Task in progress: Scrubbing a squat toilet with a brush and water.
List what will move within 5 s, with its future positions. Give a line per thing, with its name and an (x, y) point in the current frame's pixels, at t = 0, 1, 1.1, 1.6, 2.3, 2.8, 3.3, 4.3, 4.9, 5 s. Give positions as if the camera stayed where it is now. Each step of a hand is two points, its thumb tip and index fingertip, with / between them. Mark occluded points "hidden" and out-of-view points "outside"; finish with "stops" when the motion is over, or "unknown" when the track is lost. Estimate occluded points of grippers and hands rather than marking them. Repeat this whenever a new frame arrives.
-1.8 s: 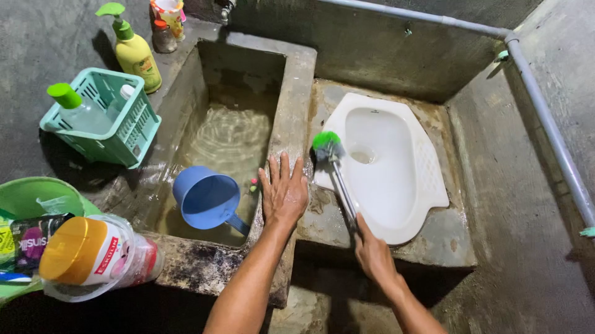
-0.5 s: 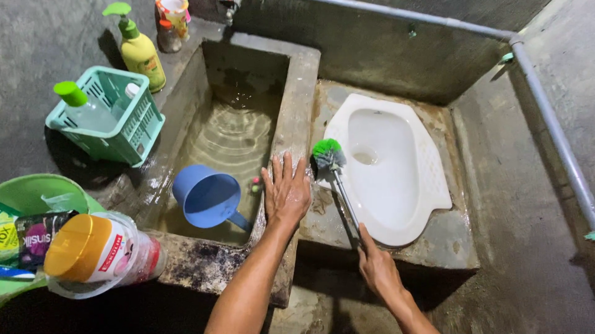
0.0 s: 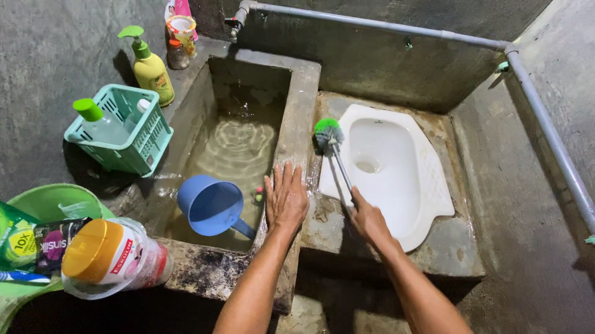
toilet brush with green and grey bristles: (337, 156) (335, 190) (335, 189) (334, 175) (334, 169) (335, 193) (335, 209) (335, 198) (334, 196) (336, 190)
right hand: (351, 207)/(355, 189) (359, 258)/(358, 230) (359, 257)/(360, 229) (355, 234)/(354, 210) (353, 226)/(353, 204) (360, 264)/(359, 237) (362, 286)/(364, 255) (360, 270)/(360, 242) (356, 270)/(358, 240) (358, 262)/(359, 234)

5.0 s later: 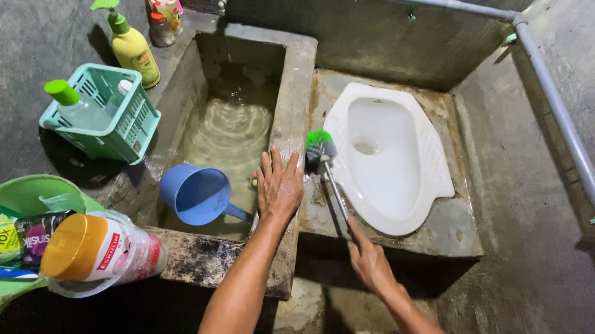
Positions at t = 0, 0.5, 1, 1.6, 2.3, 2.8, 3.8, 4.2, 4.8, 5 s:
toilet brush with green and grey bristles: (330, 173) (328, 162) (329, 142) (328, 150) (328, 171) (327, 151) (328, 171) (327, 136) (326, 145) (326, 134)
right hand: (353, 245)/(355, 217) (345, 228)/(347, 203) (344, 196)/(346, 175) (343, 212)/(346, 189) (352, 245)/(355, 218) (343, 214)/(344, 190) (352, 243)/(352, 214) (340, 187)/(342, 166) (341, 205)/(344, 182) (341, 189)/(342, 167)

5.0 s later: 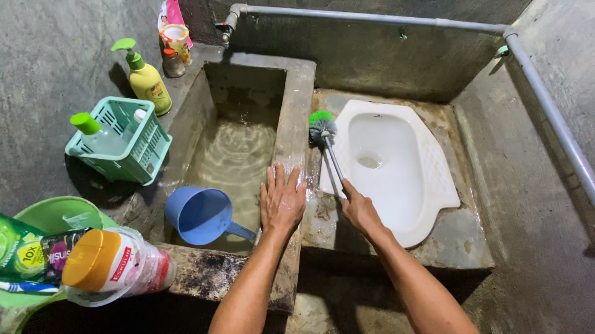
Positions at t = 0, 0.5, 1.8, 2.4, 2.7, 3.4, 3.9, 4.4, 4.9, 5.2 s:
toilet brush with green and grey bristles: (330, 150) (333, 156) (339, 178) (343, 165) (347, 173) (341, 165) (347, 185) (341, 164) (347, 152) (344, 187)
right hand: (348, 203)/(347, 182) (352, 217)/(352, 194) (369, 244)/(366, 215) (376, 228)/(370, 201) (380, 230)/(375, 207) (368, 224)/(365, 200) (375, 253)/(373, 226) (359, 226)/(361, 202) (361, 204)/(363, 185) (368, 255)/(367, 225)

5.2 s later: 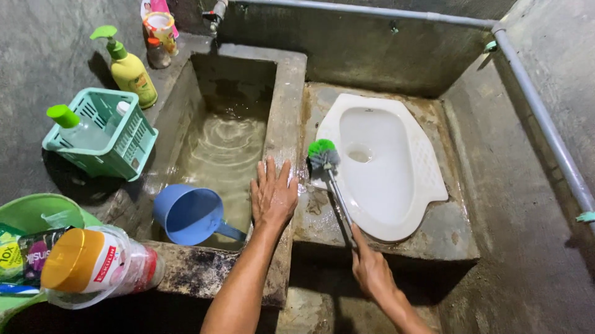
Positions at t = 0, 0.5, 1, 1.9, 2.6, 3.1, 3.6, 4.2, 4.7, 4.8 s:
toilet brush with green and grey bristles: (333, 180) (335, 155) (338, 147) (336, 159) (333, 153) (335, 149) (337, 177) (337, 180) (336, 167) (339, 179)
right hand: (357, 247)/(356, 217) (352, 215)/(353, 192) (351, 202)/(354, 182) (351, 221)/(354, 198) (350, 214)/(350, 191) (351, 204)/(351, 186) (357, 249)/(362, 219) (357, 254)/(363, 224) (353, 231)/(357, 207) (359, 249)/(363, 220)

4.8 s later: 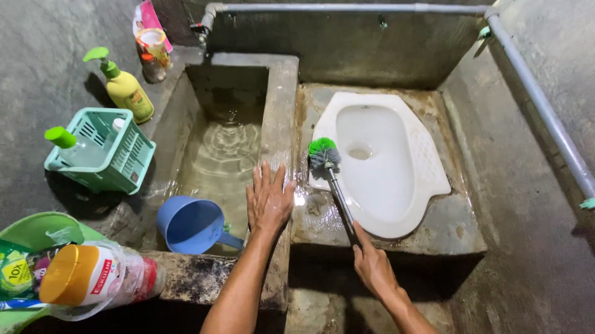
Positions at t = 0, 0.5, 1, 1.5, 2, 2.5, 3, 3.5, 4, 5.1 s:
toilet brush with green and grey bristles: (334, 179) (335, 154) (340, 150) (354, 162) (366, 177) (365, 176) (358, 169) (358, 157) (364, 180) (360, 177)
right hand: (357, 248)/(360, 219) (352, 217)/(357, 194) (355, 206)/(360, 187) (365, 218)/(368, 198) (377, 228)/(379, 210) (377, 229)/(379, 208) (367, 219)/(371, 199) (366, 199)/(371, 181) (380, 235)/(382, 211) (374, 232)/(376, 208)

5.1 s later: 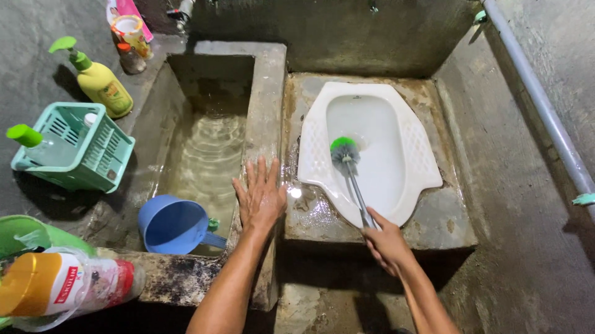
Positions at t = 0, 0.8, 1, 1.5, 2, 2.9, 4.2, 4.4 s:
toilet brush with green and grey bristles: (351, 175) (357, 195) (355, 177) (362, 200) (360, 195) (368, 200) (373, 200) (368, 192)
left hand: (284, 185)/(273, 158) (286, 186)/(274, 160) (286, 188)/(274, 160) (287, 189)/(275, 161) (287, 192)/(276, 161) (288, 192)/(276, 163) (295, 191)/(283, 166) (334, 216)/(325, 207)
right hand: (365, 232)/(367, 207) (371, 258)/(374, 230) (367, 227)/(371, 205) (381, 265)/(386, 238) (380, 251)/(382, 227) (384, 258)/(386, 231) (383, 251)/(387, 230) (376, 222)/(375, 205)

